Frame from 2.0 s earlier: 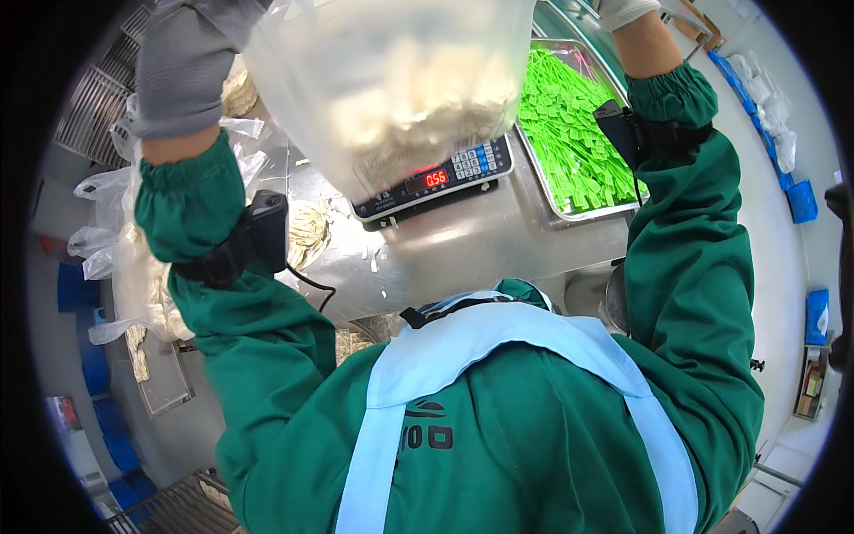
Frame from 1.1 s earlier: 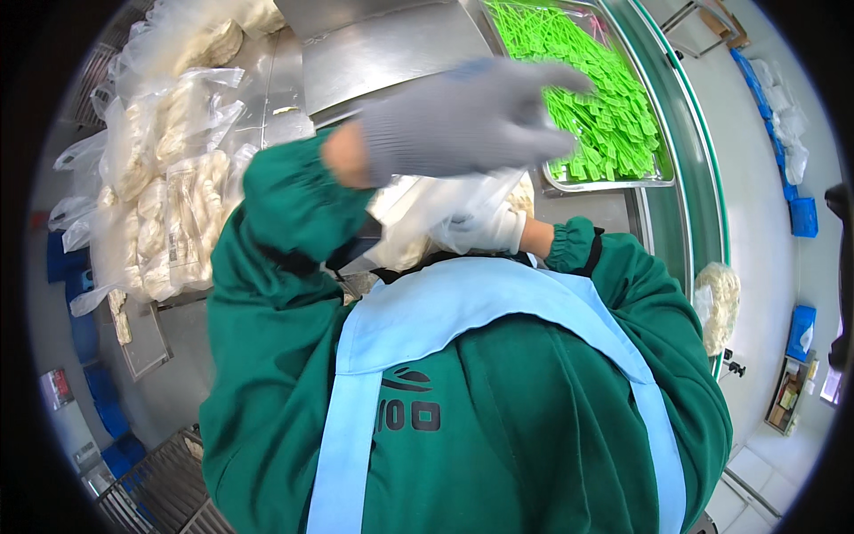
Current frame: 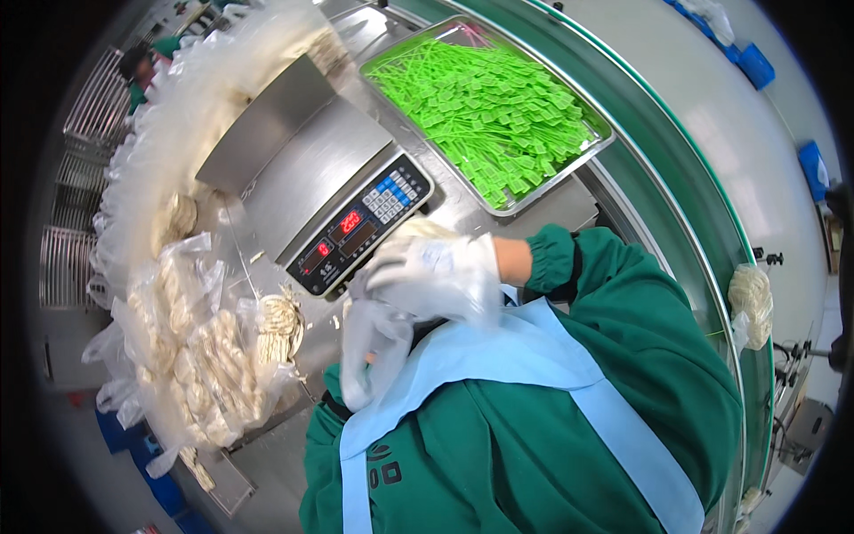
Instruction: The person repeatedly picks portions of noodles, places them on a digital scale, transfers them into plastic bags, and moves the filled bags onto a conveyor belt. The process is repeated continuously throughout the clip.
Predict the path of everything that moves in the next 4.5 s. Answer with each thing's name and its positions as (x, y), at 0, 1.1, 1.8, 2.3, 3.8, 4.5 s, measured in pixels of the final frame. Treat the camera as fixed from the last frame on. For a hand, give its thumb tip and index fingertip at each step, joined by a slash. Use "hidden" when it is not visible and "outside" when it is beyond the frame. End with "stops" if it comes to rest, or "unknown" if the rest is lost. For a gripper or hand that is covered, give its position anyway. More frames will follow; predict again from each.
clear plastic bag of noodles: (414, 260) (420, 246) (416, 285) (425, 280) (414, 270) (396, 273)
green plastic zip tie: hidden (449, 236) (441, 265) (434, 287) (408, 280) hidden
left hand: (391, 314)/(382, 291) (417, 270)/(413, 260) (409, 258)/(392, 248) (402, 269)/(406, 266) (391, 265)/(401, 260) (436, 301)/(432, 276)
right hand: (419, 302)/(386, 279) (451, 248)/(449, 235) (458, 336)/(438, 309) (455, 286)/(447, 283) (419, 282)/(430, 292) (415, 264)/(416, 256)

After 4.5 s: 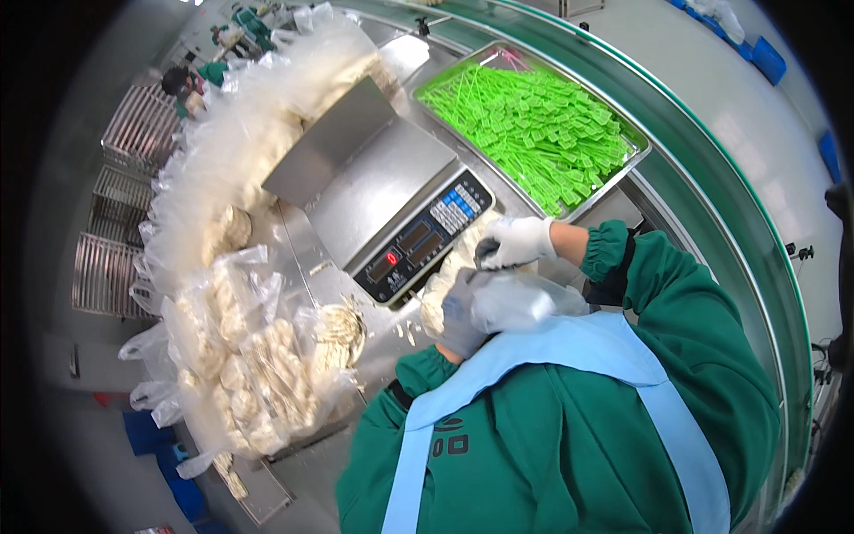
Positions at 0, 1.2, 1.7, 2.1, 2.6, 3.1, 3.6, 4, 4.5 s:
clear plastic bag of noodles: (470, 274) (599, 175) (719, 158) (729, 175) (760, 213) hidden hidden hidden hidden
clear plastic bag of noodles: (283, 374) (283, 374) (283, 374) (283, 374) (283, 374) (270, 386) (242, 401) (241, 313) (335, 169)
green plastic zip tie: hidden (529, 162) (650, 173) (687, 180) hidden hidden hidden hidden hidden
left hand: (501, 305)/(498, 281) (540, 183)/(525, 155) (683, 167)/(682, 158) (715, 203)/(716, 200) (408, 325)/(370, 339) (344, 407)/(331, 405) (209, 462)/(209, 452) (106, 404)/(106, 389) (155, 176)/(149, 165)
right hand: (484, 267)/(483, 262) (606, 221)/(584, 229) (731, 176)/(719, 168) (750, 200)/(751, 189) (709, 172)/(709, 163) (330, 324)/(307, 296) (194, 299)/(193, 290) (145, 148)/(150, 146) outside

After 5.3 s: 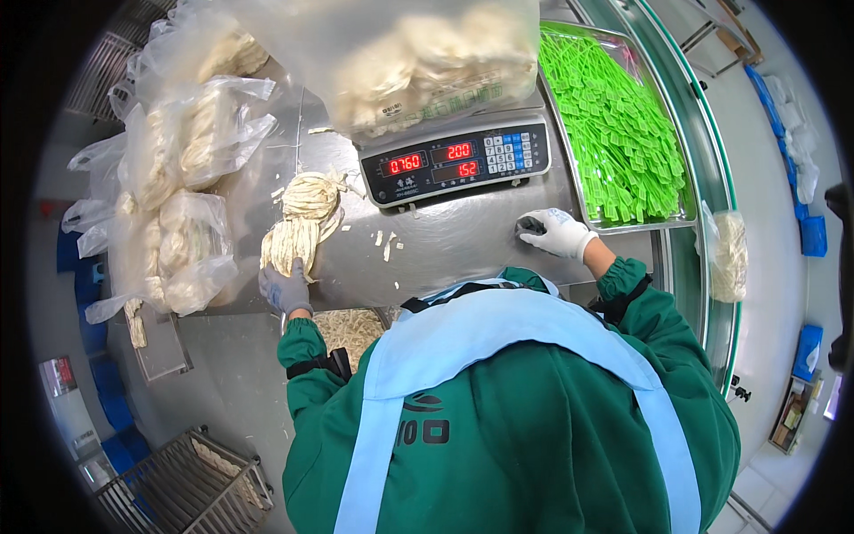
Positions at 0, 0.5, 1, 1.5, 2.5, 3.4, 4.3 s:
clear plastic bag of noodles: (427, 67) (427, 67) (427, 67) (427, 67) (427, 67) (426, 66) (529, 275)
bundle of dried noodles: (294, 246) (293, 238) (417, 255) (435, 264) (445, 46) hidden hidden
left hand: (297, 259)/(267, 264) (291, 253)/(281, 254) (383, 238)/(377, 217) (405, 243)/(410, 227) (301, 226)/(286, 224) outside (407, 288)/(431, 189)
right hand: (524, 238)/(521, 226) (479, 228)/(469, 211) (410, 241)/(395, 218) (422, 247)/(406, 219) (467, 32)/outside outside (754, 242)/(750, 214)

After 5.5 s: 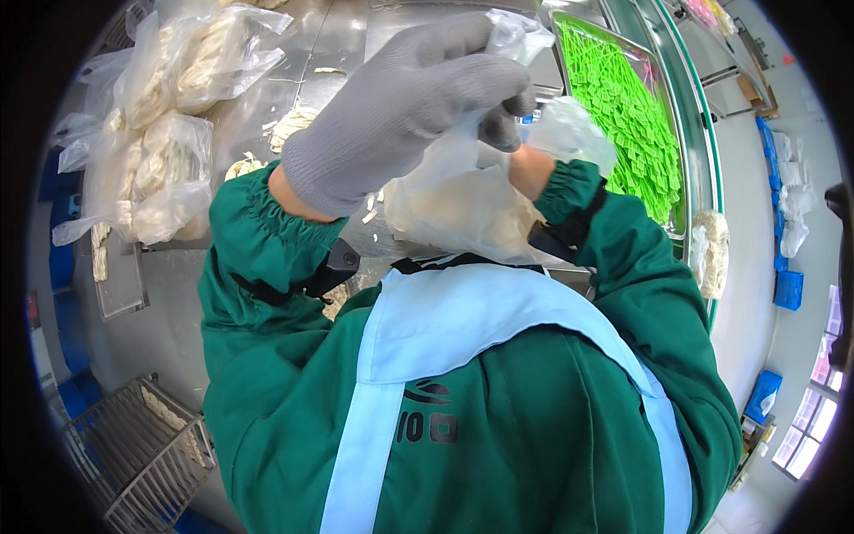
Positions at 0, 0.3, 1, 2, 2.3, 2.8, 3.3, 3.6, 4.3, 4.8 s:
clear plastic bag of noodles: (467, 207) (477, 211) (526, 231) (484, 218) (497, 201) (489, 200) (460, 212) (469, 208) (486, 216) (477, 214)
green plastic zip tie: hidden hidden hidden hidden hidden hidden hidden (629, 182) (567, 198) (472, 227)
left hand: (517, 65)/(522, 83) (507, 84)/(511, 106) (433, 243)/(448, 154) (629, 150)/(612, 120) (449, 235)/(449, 155) (433, 207)/(429, 171) (437, 193)/(432, 183) (453, 207)/(454, 194) (494, 202)/(500, 184) (495, 181)/(481, 173)
right hand: (424, 128)/(407, 130) (455, 159)/(458, 148) (638, 288)/(657, 260) (495, 234)/(487, 189) (475, 214)/(465, 185) (436, 303)/(414, 276) (625, 184)/(631, 187) (625, 179)/(630, 180) (564, 213)/(566, 202) (479, 248)/(484, 230)

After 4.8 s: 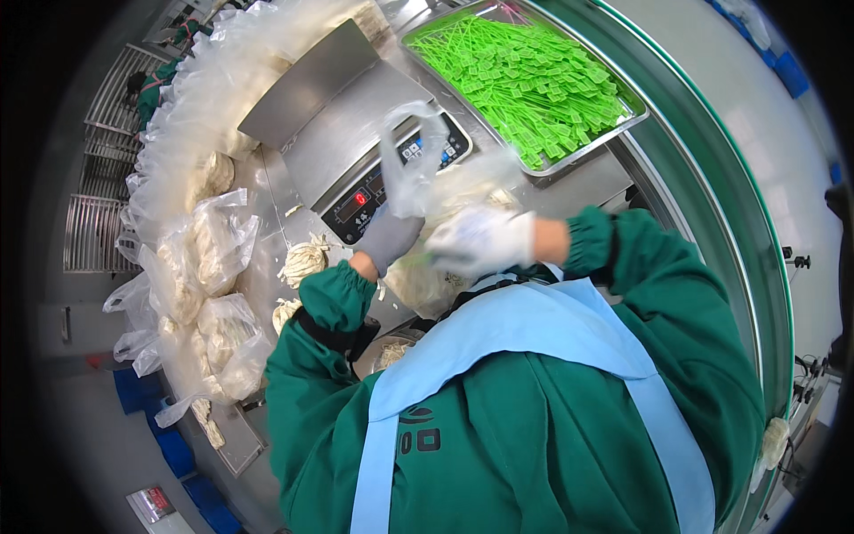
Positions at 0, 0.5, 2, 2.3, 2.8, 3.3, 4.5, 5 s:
clear plastic bag of noodles: (447, 240) (448, 233) (439, 227) (446, 229) (417, 242) (395, 254) (699, 121) (732, 146)
green plastic zip tie: (424, 258) (430, 232) (439, 234) (443, 240) (472, 224) hidden (660, 102) (695, 158)
left hand: (429, 210)/(423, 210) (416, 225)/(426, 216) (422, 218)/(428, 220) (426, 223)/(433, 220) (470, 251)/(470, 227) (464, 234)/(454, 217) (704, 144)/(704, 126) (560, 152)/(556, 151)
right hand: (439, 269)/(439, 253) (448, 235)/(454, 246) (443, 221)/(451, 234) (447, 227)/(454, 238) (454, 216)/(450, 204) (410, 162)/(414, 154) (721, 153)/(717, 153) (664, 86)/(665, 72)

